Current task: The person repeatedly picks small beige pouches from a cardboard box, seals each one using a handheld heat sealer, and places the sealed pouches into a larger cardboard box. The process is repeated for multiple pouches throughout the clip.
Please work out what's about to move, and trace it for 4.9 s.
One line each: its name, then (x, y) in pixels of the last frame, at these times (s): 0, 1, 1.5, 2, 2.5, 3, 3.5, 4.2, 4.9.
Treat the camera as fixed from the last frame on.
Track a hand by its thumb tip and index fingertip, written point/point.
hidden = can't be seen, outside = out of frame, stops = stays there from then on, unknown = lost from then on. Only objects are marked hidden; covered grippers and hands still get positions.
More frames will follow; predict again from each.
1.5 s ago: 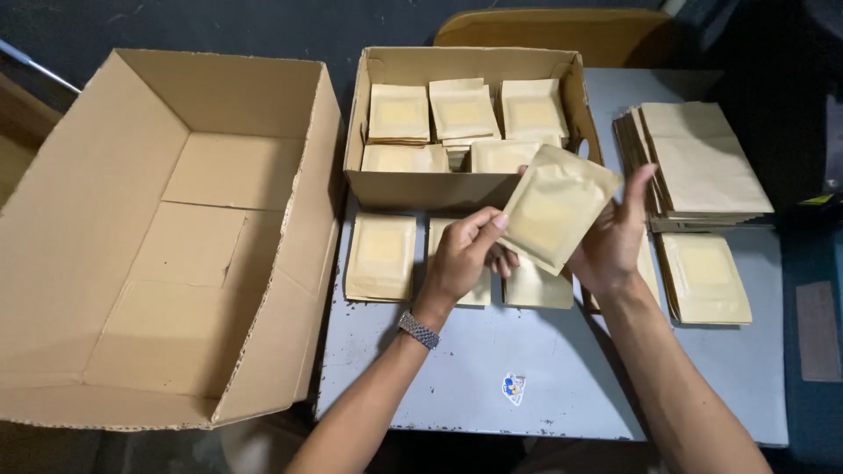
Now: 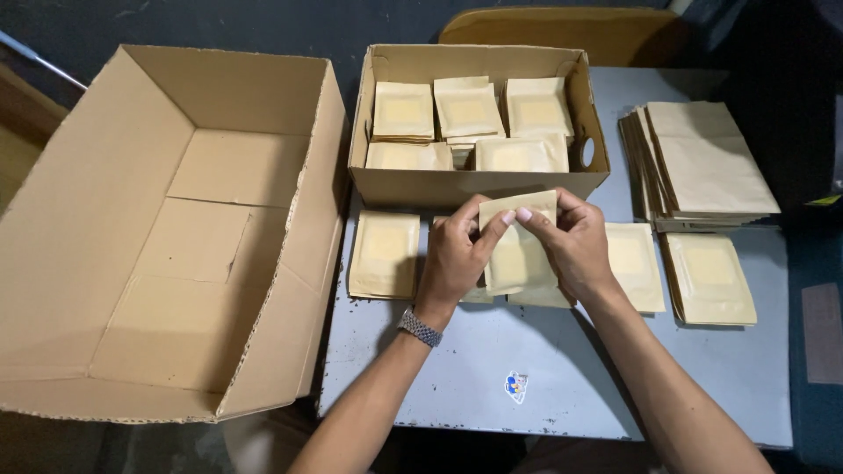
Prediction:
small beige pouch: (518, 242) (513, 241) (513, 242) (513, 240) (520, 205) (519, 159) (511, 150) (513, 237) (466, 258)
left hand: (509, 216)/(499, 225) (501, 214)/(497, 223) (489, 205)/(496, 229) (488, 200)/(502, 226) (504, 218)/(490, 218) (490, 208)/(479, 182) (476, 196)/(472, 181) (480, 197)/(479, 188) (429, 210)/(425, 218)
right hand: (517, 211)/(527, 211) (525, 205)/(530, 205) (544, 191)/(540, 202) (545, 184)/(535, 184) (541, 193)/(542, 191) (540, 196)/(544, 175) (532, 201)/(543, 165) (542, 196)/(538, 177) (488, 248)/(488, 226)

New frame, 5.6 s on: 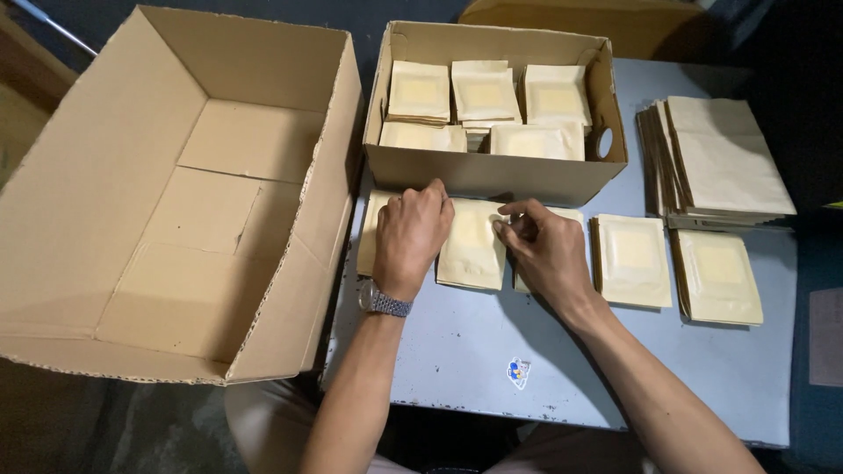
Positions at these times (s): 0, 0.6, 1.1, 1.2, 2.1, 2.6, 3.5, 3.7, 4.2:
small beige pouch: (536, 142) (536, 142) (536, 142) (536, 142) (536, 142) (522, 141) (511, 190) (492, 194) (520, 202)
left hand: (444, 204)/(437, 211) (445, 202)/(438, 211) (454, 204)/(445, 209) (454, 206)/(445, 211) (451, 192)/(438, 178) (449, 196)/(434, 183) (459, 166)/(478, 180) (469, 174)/(466, 186) (486, 185)/(477, 182)
right hand: (503, 230)/(502, 213) (503, 228)/(504, 218) (476, 292)/(470, 242) (476, 289)/(470, 241) (554, 173)/(557, 171) (524, 147)/(515, 127) (518, 175)/(529, 156) (539, 159)/(531, 159) (591, 170)/(564, 195)

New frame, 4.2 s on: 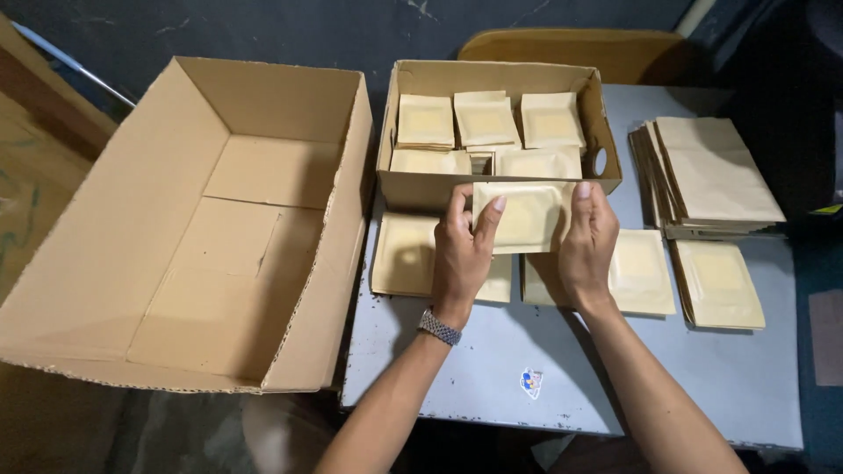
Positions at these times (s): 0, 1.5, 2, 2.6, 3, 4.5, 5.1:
small beige pouch: (524, 217) (525, 231) (561, 236) (701, 311) outside outside outside
left hand: (492, 203)/(483, 201) (475, 204)/(489, 206) (541, 247)/(526, 241) (662, 296)/(640, 295) (810, 345)/(790, 333) (828, 328)/(821, 321) outside
right hand: (588, 186)/(564, 210) (582, 196)/(563, 231) (631, 205)/(605, 237) outside outside outside outside

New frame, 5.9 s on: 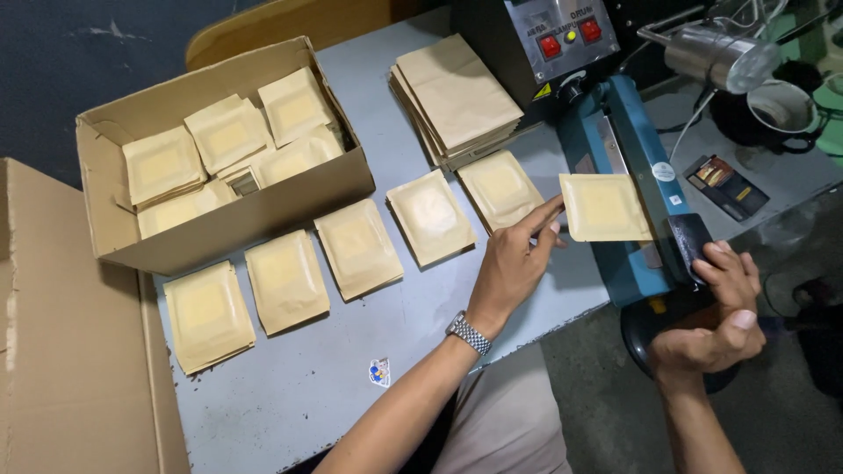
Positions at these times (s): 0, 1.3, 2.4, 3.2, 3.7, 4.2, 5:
small beige pouch: (605, 208) (607, 209) (610, 225) (591, 223) (599, 204) stops
teal heat sealer arm with black handle: (663, 179) (664, 181) (679, 179) (689, 158) (684, 166) (669, 183) (668, 185)
left hand: (555, 225)/(563, 192) (566, 242)/(558, 176) (561, 247)/(568, 206) (550, 221)/(538, 187) (581, 243)/(574, 209) (584, 247)/(580, 208) (569, 229)/(561, 189)
right hand: (745, 319)/(694, 267) (748, 324)/(700, 269) (740, 286)/(731, 259) (775, 245)/(758, 225) (756, 265)/(739, 239) (715, 290)/(704, 268) (714, 290)/(701, 269)

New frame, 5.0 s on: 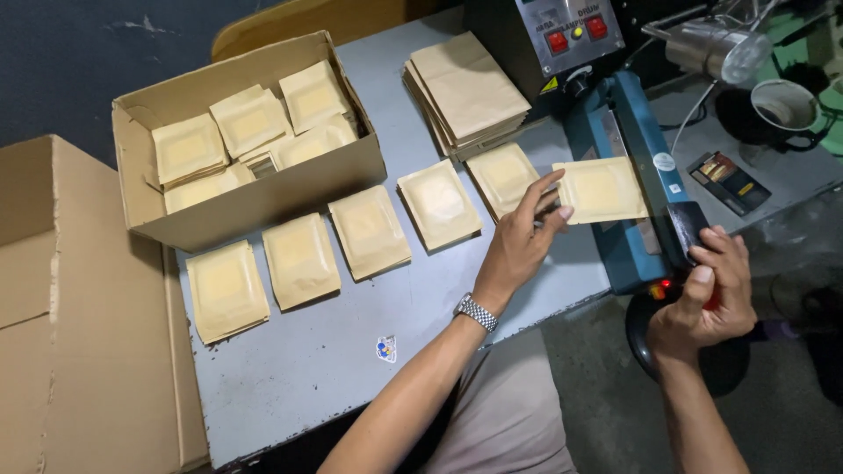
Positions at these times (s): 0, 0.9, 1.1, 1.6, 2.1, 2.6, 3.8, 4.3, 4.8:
small beige pouch: (599, 191) (603, 187) (603, 188) (602, 189) (601, 189) (601, 190) (537, 189) (407, 210) (293, 234)
teal heat sealer arm with black handle: (664, 170) (663, 170) (663, 171) (663, 172) (662, 173) (663, 173) (682, 157) (682, 157) hidden
left hand: (569, 209)/(563, 173) (561, 204)/(554, 161) (561, 205)/(555, 161) (561, 207)/(556, 163) (567, 213)/(565, 170) (571, 216)/(573, 177) (516, 230)/(510, 212) (414, 266)/(408, 267) (251, 222)/(263, 238)
right hand: (705, 268)/(694, 249) (706, 270)/(693, 252) (709, 271)/(694, 251) (706, 271)/(695, 252) (706, 272)/(694, 253) (704, 274)/(695, 254) (709, 281)/(731, 264) (418, 183)/(419, 166) (278, 210)/(291, 205)

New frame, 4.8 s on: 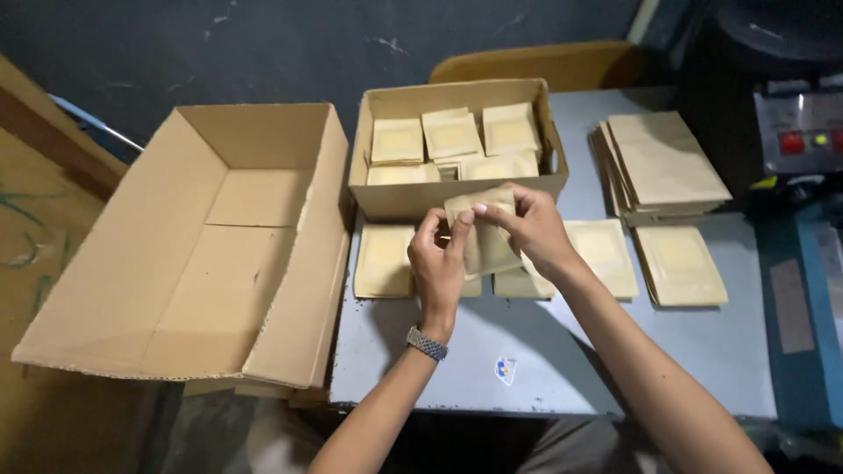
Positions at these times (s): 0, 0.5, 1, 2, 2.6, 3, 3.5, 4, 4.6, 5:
small beige pouch: (485, 233) (502, 227) (492, 232) (494, 235) (493, 239) (490, 239) (490, 226) (481, 232) (488, 232) (463, 218)
left hand: (466, 211)/(461, 228) (488, 196)/(487, 210) (478, 207)/(479, 211) (476, 205)/(477, 214) (466, 205)/(472, 222) (465, 206)/(472, 221) (469, 212)/(467, 227) (455, 203)/(463, 227) (467, 207)/(471, 224) (434, 200)/(440, 220)
right hand: (478, 210)/(487, 210) (501, 198)/(506, 200) (491, 210)/(497, 205) (492, 211)/(497, 209) (500, 201)/(497, 209) (523, 191)/(511, 218) (510, 194)/(509, 208) (494, 201)/(494, 214) (509, 193)/(508, 213) (486, 214)/(488, 230)

